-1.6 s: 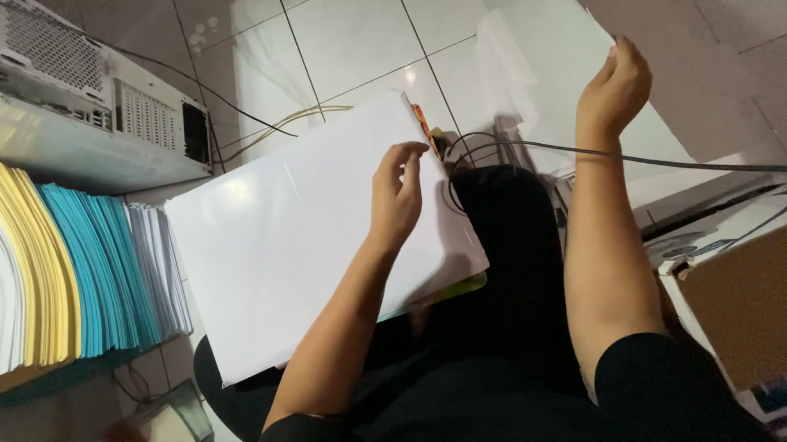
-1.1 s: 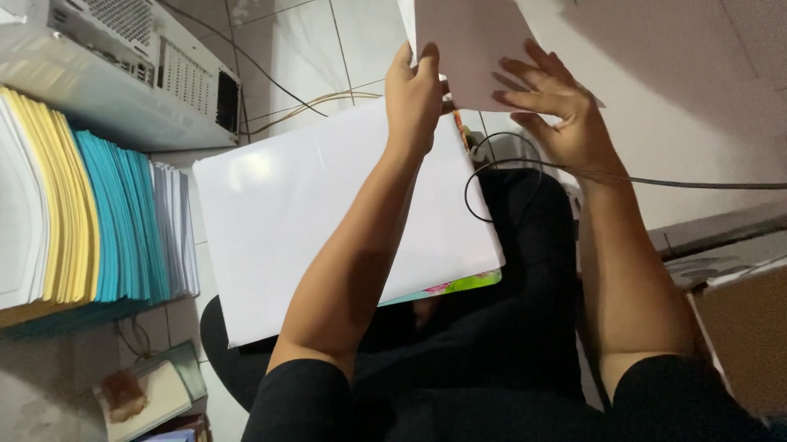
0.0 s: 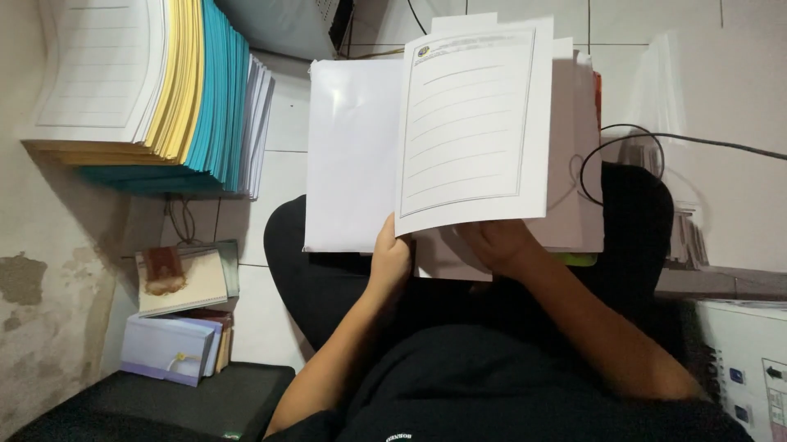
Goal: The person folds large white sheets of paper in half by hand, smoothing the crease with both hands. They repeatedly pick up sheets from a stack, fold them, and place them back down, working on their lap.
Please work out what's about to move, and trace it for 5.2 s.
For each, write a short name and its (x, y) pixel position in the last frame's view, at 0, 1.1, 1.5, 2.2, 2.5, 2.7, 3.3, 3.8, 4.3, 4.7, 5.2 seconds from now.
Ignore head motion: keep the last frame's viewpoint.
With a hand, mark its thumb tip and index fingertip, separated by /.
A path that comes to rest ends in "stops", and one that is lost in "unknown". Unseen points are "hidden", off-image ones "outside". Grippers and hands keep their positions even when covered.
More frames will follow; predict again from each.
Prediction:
white printed folder sheet: (480, 135) (412, 150) (413, 147) (411, 143) (413, 141) (414, 144) (416, 145) (422, 148) (415, 146) (412, 149) (420, 146)
glossy white wrapped lap board: (375, 160) (375, 160) (375, 160) (375, 160) (375, 160) (375, 160) (375, 160) (596, 169) (583, 146) (578, 135) (578, 101)
left hand: (405, 228)/(414, 203) (464, 338)/(457, 332) (434, 210)/(432, 177) (424, 211)/(428, 174) (424, 213)/(427, 173) (423, 209)/(427, 172) (426, 210)/(429, 174) (426, 213)/(437, 181) (431, 217)/(437, 178) (432, 215)/(437, 178) (458, 211)/(448, 172)
right hand: (446, 235)/(447, 232) (461, 231)/(458, 225) (454, 223)/(454, 211) (432, 214)/(441, 175) (426, 218)/(433, 178) (459, 213)/(476, 173) (544, 205)/(574, 171) (595, 224)/(615, 253) (581, 186)/(589, 166) (584, 188)/(594, 168) (583, 201)/(598, 173)

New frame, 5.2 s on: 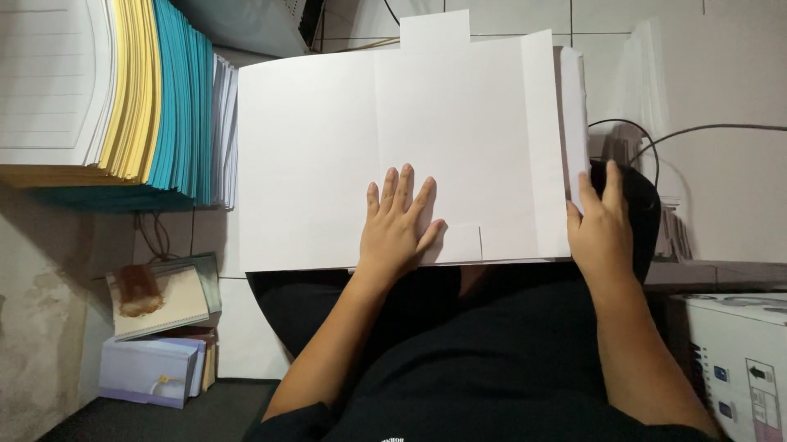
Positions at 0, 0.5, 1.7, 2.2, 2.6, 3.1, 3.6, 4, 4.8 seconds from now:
white printed folder sheet: (400, 155) (390, 159) (378, 164) stops
left hand: (442, 222)/(430, 180) (444, 233)/(424, 180) (495, 246)/(483, 185) (500, 241)/(481, 178) (496, 230)/(469, 172) (496, 231)/(466, 171) (493, 231)/(465, 169) (495, 227)/(464, 169) (475, 213)/(463, 174)
right hand: (569, 205)/(585, 177) (528, 213)/(548, 147) (498, 181)/(506, 143) (493, 158)/(507, 120) (491, 180)/(505, 141) (488, 184)/(505, 146) (489, 91)/(505, 55) (500, 219)/(510, 179) (501, 214)/(512, 174)

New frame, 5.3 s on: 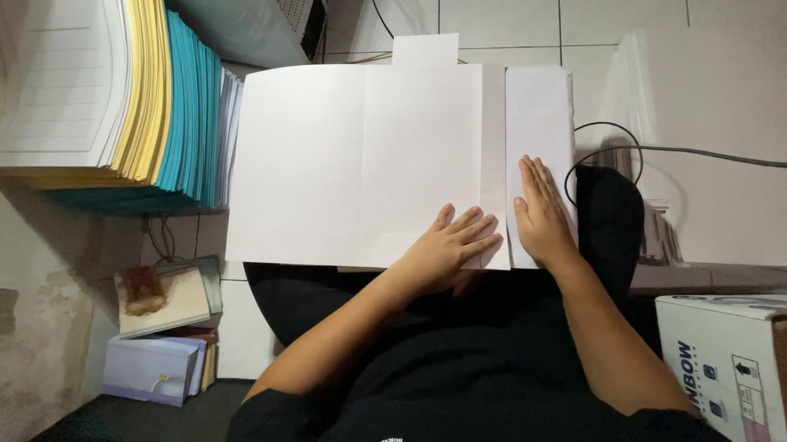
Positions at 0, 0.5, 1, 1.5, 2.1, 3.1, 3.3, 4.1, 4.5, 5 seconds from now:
white printed folder sheet: (371, 166) (395, 178) (385, 217) (410, 167) (412, 163) stops
left hand: (475, 273)/(500, 237) (396, 281)/(449, 287) (249, 311)/(266, 317) (263, 143)/(255, 134) (402, 152)/(373, 126) (374, 141)/(338, 116) (390, 144)/(349, 114) (359, 138)/(319, 121) (387, 149)/(381, 118) (359, 138)/(320, 119)
right hand: (518, 200)/(521, 163) (508, 201)/(511, 167) (510, 226)/(495, 200) (517, 133)/(528, 114) (480, 170)/(496, 137) (480, 141)/(500, 108) (478, 144)/(501, 113) (476, 142)/(499, 110) (395, 140)/(393, 107) (462, 111)/(485, 82)

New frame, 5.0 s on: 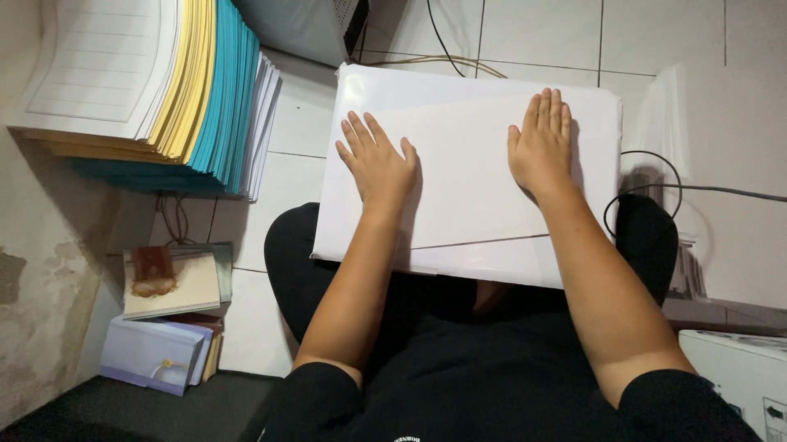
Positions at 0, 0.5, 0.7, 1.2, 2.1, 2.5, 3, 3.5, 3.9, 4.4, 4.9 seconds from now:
left hand: (404, 142)/(366, 118) (396, 144)/(374, 118) (395, 142)/(364, 120) (406, 143)/(382, 116) (415, 149)/(397, 120) (426, 147)/(395, 117) (407, 144)/(380, 118) (412, 143)/(402, 114) (405, 202)/(385, 171) (450, 141)/(442, 110) (431, 143)/(417, 115)
right hand: (512, 127)/(537, 100) (497, 125)/(510, 97) (530, 165)/(549, 135) (416, 155)/(415, 120) (425, 155)/(423, 118) (520, 119)/(550, 91) (510, 145)/(538, 113) (455, 136)/(462, 102) (531, 211)/(563, 178) (450, 146)/(457, 112) (474, 146)/(485, 112)

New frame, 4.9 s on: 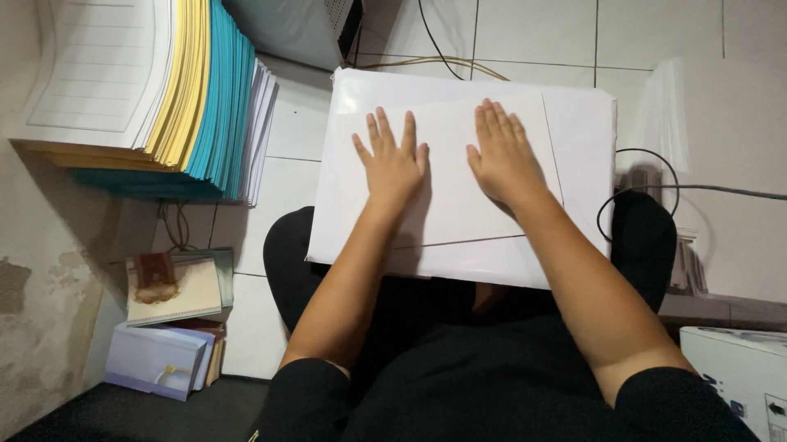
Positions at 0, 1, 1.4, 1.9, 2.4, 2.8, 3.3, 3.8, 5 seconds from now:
white printed folder sheet: (448, 169) (451, 173) (449, 172) (455, 170) (454, 172) (455, 171) (457, 173) (447, 180) (365, 118)
left hand: (424, 143)/(409, 115) (393, 138)/(378, 112) (423, 141)/(413, 111) (402, 136)/(384, 109) (399, 139)/(387, 111) (385, 135)/(360, 112) (428, 151)/(430, 122) (379, 188)/(357, 157) (254, 256)/(261, 230)
right hand: (467, 144)/(477, 111) (491, 134)/(509, 101) (433, 158)/(436, 122) (528, 193)/(550, 159) (414, 134)/(419, 100) (526, 192)/(547, 157) (426, 143)/(431, 107) (529, 191)/(555, 158) (438, 173)/(442, 138)

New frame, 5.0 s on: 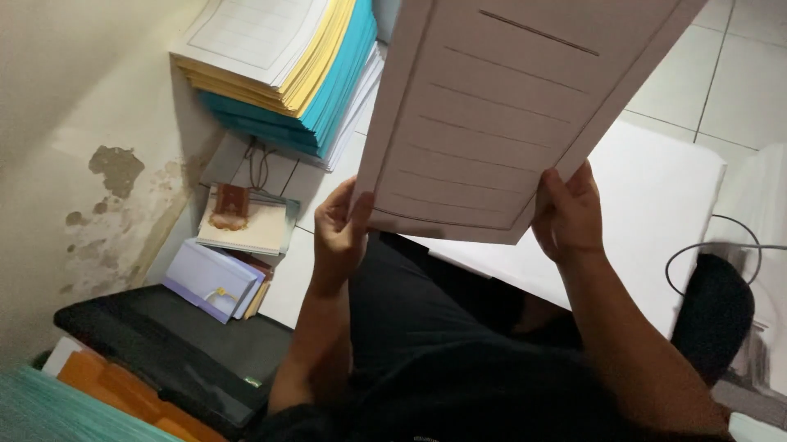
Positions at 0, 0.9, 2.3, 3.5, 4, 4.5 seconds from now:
white printed folder sheet: (504, 98) (222, 26) hidden hidden hidden hidden
left hand: (370, 191)/(379, 172) (241, 57)/(235, 63) (643, 217)/(648, 213) (637, 223)/(639, 219) (645, 213)/(646, 212) (640, 215)/(642, 214)
right hand: (546, 169)/(558, 139) (456, 190)/(447, 181) outside outside outside (760, 303)/(768, 284)

